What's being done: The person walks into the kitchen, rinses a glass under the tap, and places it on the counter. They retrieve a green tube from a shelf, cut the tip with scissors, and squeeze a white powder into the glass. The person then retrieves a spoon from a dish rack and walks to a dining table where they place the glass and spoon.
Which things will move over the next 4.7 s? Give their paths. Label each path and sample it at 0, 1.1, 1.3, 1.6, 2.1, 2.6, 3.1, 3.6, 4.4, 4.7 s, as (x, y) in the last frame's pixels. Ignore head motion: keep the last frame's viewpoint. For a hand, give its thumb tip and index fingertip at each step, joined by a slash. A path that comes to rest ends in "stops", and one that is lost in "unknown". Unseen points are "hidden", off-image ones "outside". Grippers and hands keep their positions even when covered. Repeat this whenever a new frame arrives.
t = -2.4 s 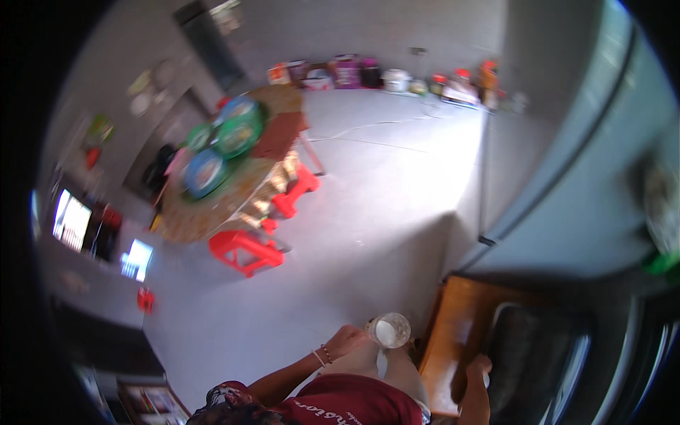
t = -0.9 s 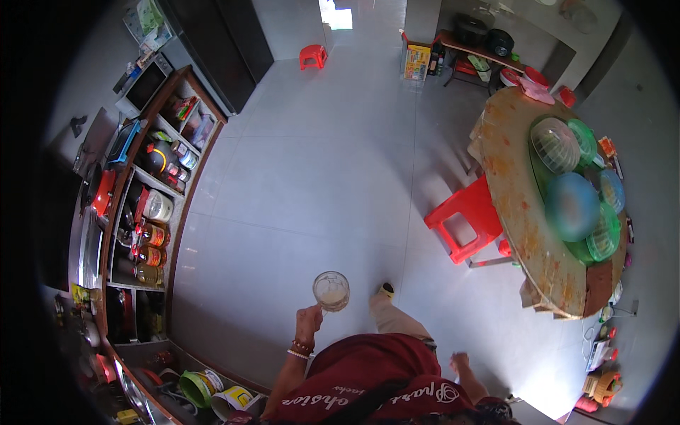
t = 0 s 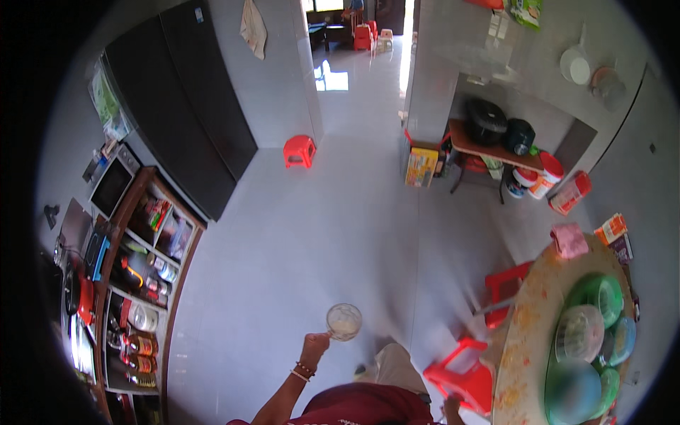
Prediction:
clear glass mug with white powder: (343, 322) (365, 112) (368, 97) (371, 81) (357, 62) (355, 48) (338, 43) (318, 39) (293, 39) (286, 37)
left hand: (333, 330)/(330, 345) (358, 115)/(354, 121) (361, 99)/(358, 103) (365, 81)/(363, 83) (352, 62)/(349, 64) (351, 49)/(349, 49) (335, 43)/(334, 44) (317, 40)/(317, 41) (292, 39)/(294, 39) (285, 37)/(286, 37)
right hand: (445, 405)/(449, 402) (431, 215)/(434, 216) (430, 206)/(431, 213) (425, 150)/(425, 156) (399, 105)/(398, 110) (392, 91)/(392, 94) (370, 57)/(372, 60) (358, 62)/(360, 63) (313, 45)/(313, 45) (320, 50)/(320, 51)

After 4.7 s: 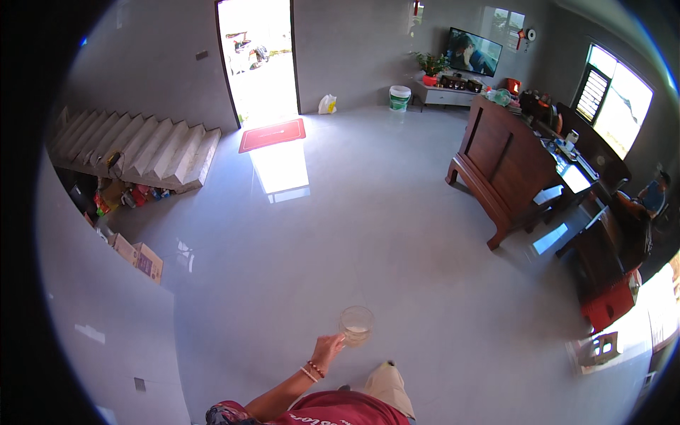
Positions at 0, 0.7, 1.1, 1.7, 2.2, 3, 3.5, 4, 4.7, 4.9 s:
clear glass mug with white powder: (356, 325) (405, 171) (397, 124) (422, 92) (422, 76) (452, 72) (473, 71) (496, 78) (514, 84) (522, 89)
white soup spoon: (429, 345) (452, 212) (456, 219) (450, 151) (447, 130) (468, 110) (481, 116) (501, 115) (517, 112) (523, 113)
left hand: (343, 333)/(338, 347) (389, 188)/(393, 197) (386, 138)/(388, 144) (416, 101)/(417, 105) (417, 84)/(416, 86) (445, 76)/(445, 77) (468, 74)/(467, 76) (491, 81)/(490, 83) (510, 87)/(508, 86) (518, 91)/(516, 90)
right hand: (427, 422)/(425, 424) (457, 213)/(455, 216) (462, 220)/(461, 222) (456, 151)/(455, 152) (449, 129)/(449, 131) (471, 110)/(470, 112) (483, 116)/(482, 116) (503, 116)/(502, 116) (516, 111)/(516, 112) (522, 111)/(522, 113)

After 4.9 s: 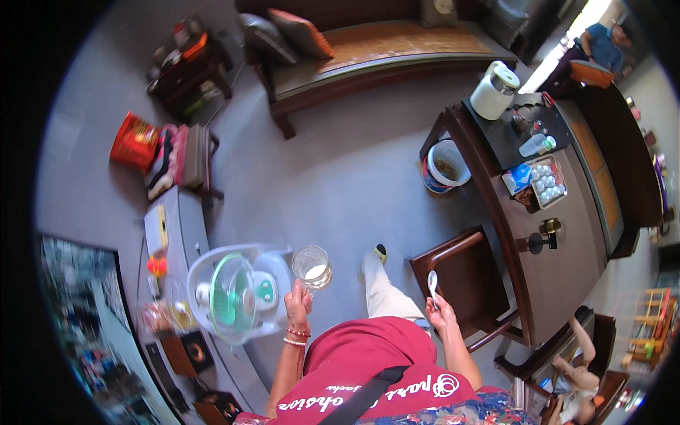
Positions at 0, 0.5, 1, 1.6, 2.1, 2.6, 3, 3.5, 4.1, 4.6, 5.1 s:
clear glass mug with white powder: (311, 267) (367, 111) (442, 76) (508, 125) (511, 134) stops
white soup spoon: (432, 285) (449, 191) (433, 210) (461, 198) (446, 204) (458, 183) (489, 148) (511, 121) (511, 122) (494, 149) (451, 177)
white electric kettle: (495, 91) (495, 91) (495, 91) (495, 91) (495, 91) (495, 91) (494, 98) (491, 98) (493, 100) (510, 89) (508, 89)
left hand: (299, 280)/(303, 300) (343, 135)/(337, 152) (421, 90)/(408, 93) (491, 133)/(482, 135) (493, 141)/(489, 144) (466, 90)/(467, 92) (489, 77)/(494, 77) (482, 78)/(482, 79) (484, 78)/(486, 80) (502, 69)/(505, 70) (511, 74)/(513, 76)
right hand: (437, 299)/(434, 293) (447, 205)/(443, 200) (426, 213)/(420, 213) (456, 198)/(450, 197) (442, 202)/(437, 201) (453, 178)/(445, 180) (483, 137)/(474, 139) (511, 113)/(505, 114) (510, 114)/(504, 115) (493, 137)/(483, 141) (449, 168)/(438, 170)

